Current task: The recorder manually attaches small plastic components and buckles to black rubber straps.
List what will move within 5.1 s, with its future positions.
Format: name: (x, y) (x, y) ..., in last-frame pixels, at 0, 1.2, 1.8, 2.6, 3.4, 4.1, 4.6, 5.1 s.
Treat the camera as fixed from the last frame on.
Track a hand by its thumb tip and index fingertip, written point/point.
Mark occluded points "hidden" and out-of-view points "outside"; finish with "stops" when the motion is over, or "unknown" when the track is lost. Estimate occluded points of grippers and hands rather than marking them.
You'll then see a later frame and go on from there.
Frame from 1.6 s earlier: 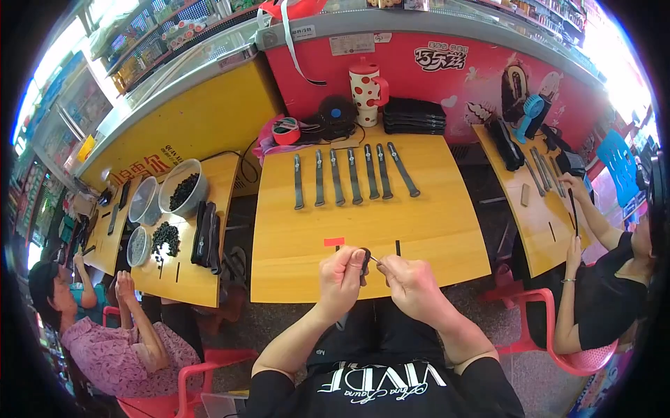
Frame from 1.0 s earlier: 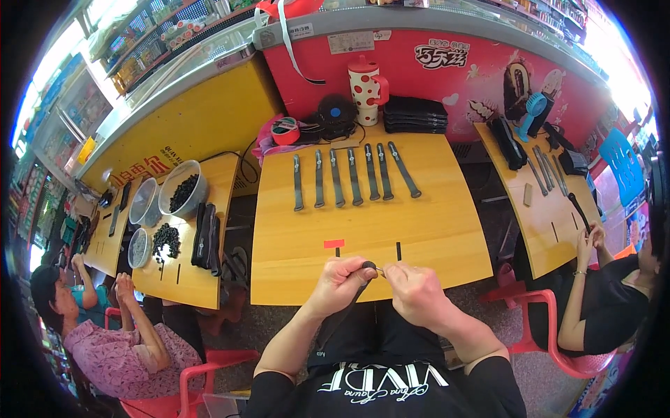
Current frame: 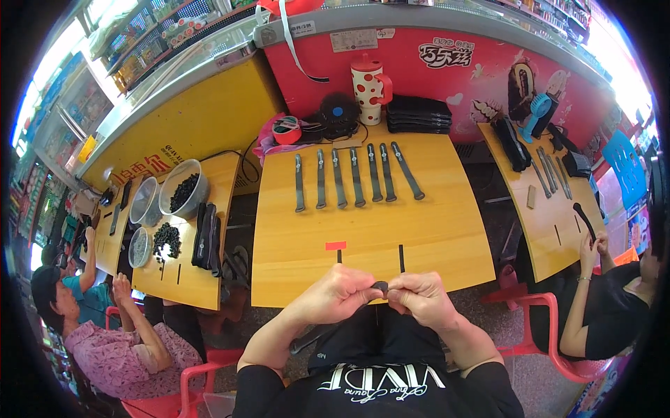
black strap with white logo: hidden hidden hidden hidden hidden hidden (376, 241) (466, 242)
black strap with white logo: (378, 287) (344, 313) (362, 296) (378, 293) (380, 313) (379, 303) (350, 176) (314, 171)
small screwdriver: hidden (392, 277) (385, 278) hidden hidden hidden (462, 243) hidden
left hand: (381, 293)/(360, 296) (370, 282)/(372, 288) (375, 282)/(366, 286) (374, 253)/(376, 271) (376, 271)/(376, 287) (381, 253)/(384, 266) (332, 129)/(332, 144) (295, 103)/(300, 113)
right hand: (389, 292)/(385, 296) (388, 286)/(392, 283) (382, 286)/(390, 284) (384, 260)/(407, 259) (386, 279)/(407, 272) (388, 263)/(410, 257) (389, 288)/(418, 273) (487, 216)/(503, 207)

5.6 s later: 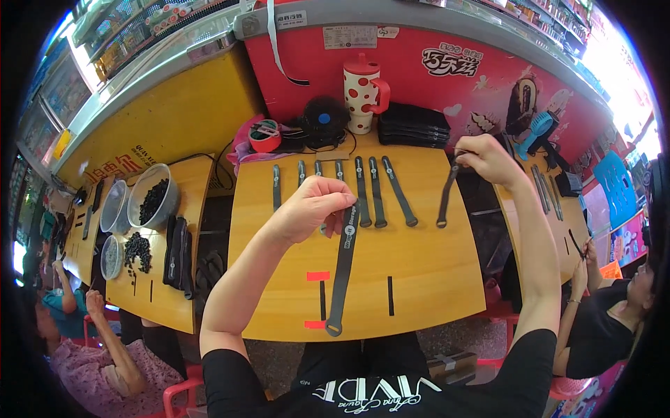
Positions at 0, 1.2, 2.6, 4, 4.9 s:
black strap with white logo: (447, 191) (417, 189) stops
black strap with white logo: (344, 263) (372, 329) (369, 354) (369, 323) (367, 319)
small screwdriver: hidden (383, 300) (381, 325) stops
left hand: (351, 197)/(350, 212) (366, 273)/(371, 285) (368, 323)/(375, 325) (368, 327)/(368, 331) (368, 322)/(370, 327)
right hand: (460, 157)/(462, 155) (383, 304)/(375, 302) (393, 339)/(388, 332) (384, 333)/(382, 331) (380, 325)/(385, 313)

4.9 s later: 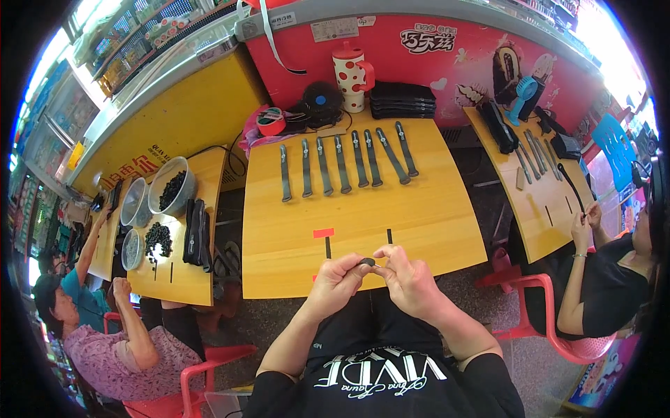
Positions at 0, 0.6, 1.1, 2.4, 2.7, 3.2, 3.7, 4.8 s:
black strap with white logo: (366, 263) (381, 303) (360, 276) (364, 280) (366, 279) (365, 279) (307, 292) (366, 295)
small screwdriver: (378, 265) (380, 274) (382, 281) (375, 280) (376, 278) (377, 274) hidden hidden
left hand: (367, 265)/(370, 272) (380, 303)/(375, 307) (359, 276)/(369, 283) (364, 279)/(369, 281) (368, 282)/(372, 285) (365, 281)/(366, 280) (366, 285)/(363, 283) (370, 260)/(372, 268)
right hand: (379, 269)/(381, 254) (430, 234)/(433, 245) (384, 286)/(384, 280) (380, 283)/(388, 283) (376, 284)/(382, 283) (377, 283)/(376, 271) (383, 284)/(374, 267) (390, 272)/(389, 263)

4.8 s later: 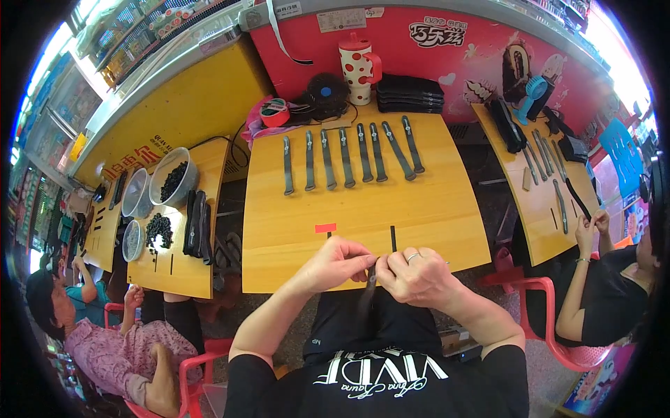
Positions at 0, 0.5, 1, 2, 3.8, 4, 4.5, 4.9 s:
black strap with white logo: (367, 293) (381, 308) (365, 276) (366, 276) (374, 302) (368, 270) (258, 184) (272, 172)
black strap with white logo: hidden hidden (371, 296) (364, 311) (382, 289) (373, 298) (446, 366) (444, 308)
small screwdriver: hidden hidden (389, 326) (388, 345) hidden hidden hidden hidden
left hand: (372, 257)/(374, 265) (375, 263)/(379, 273) (360, 246)/(367, 256) (367, 242)/(379, 257) (371, 268)/(383, 271) (362, 249)/(374, 254) (247, 146)/(255, 151) (265, 140)/(264, 150)
right hand: (392, 271)/(392, 261) (388, 277)/(383, 263) (383, 302)/(381, 302) (376, 314)/(372, 312) (386, 295)/(390, 293) (381, 307)/(385, 305) (471, 369)/(466, 357) (451, 286)/(454, 288)

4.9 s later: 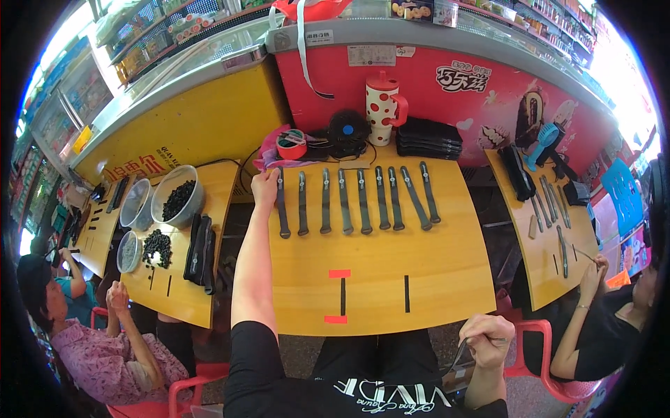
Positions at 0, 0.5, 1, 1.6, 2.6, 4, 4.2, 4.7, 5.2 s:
black strap with white logo: (456, 357) (421, 305) (354, 328) (344, 319) (394, 326) (372, 287) stops
small screwdriver: hidden (451, 293) (445, 192) (438, 181) (440, 189) stops
left hand: (276, 170)/(274, 180) (422, 317)/(430, 304) (365, 308)/(377, 318) (355, 301)/(366, 309) (382, 338)/(382, 345) (330, 288)/(330, 286) stops
right hand: (465, 338)/(467, 339) (430, 292)/(431, 288) (449, 196)/(445, 190) (439, 179)/(440, 179) (422, 314)/(420, 313) (421, 286)/(425, 287) stops

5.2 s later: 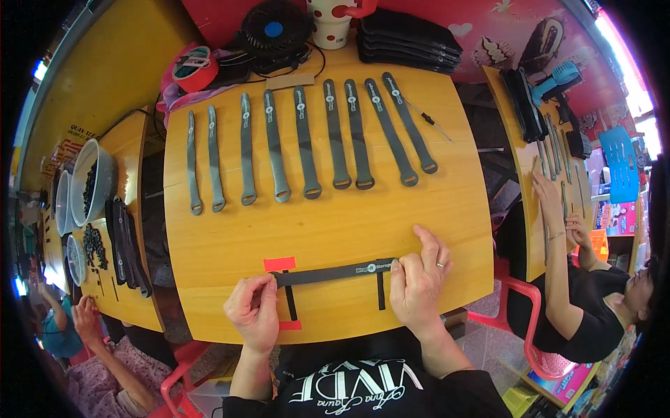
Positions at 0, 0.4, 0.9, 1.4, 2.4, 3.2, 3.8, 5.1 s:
left hand: (271, 280)/(271, 279) (270, 281)/(269, 280) (276, 282)/(273, 279) (278, 281)/(275, 279) (278, 281)/(275, 276) (277, 279)/(274, 277) (277, 278)/(276, 275) (303, 307)/(295, 275)
right hand: (396, 267)/(403, 269) (396, 268)/(402, 269) (399, 267)/(406, 268) (402, 267)/(407, 268) (403, 266)/(408, 270) (402, 266)/(407, 269) (401, 265)/(407, 268) (327, 313)/(334, 274)

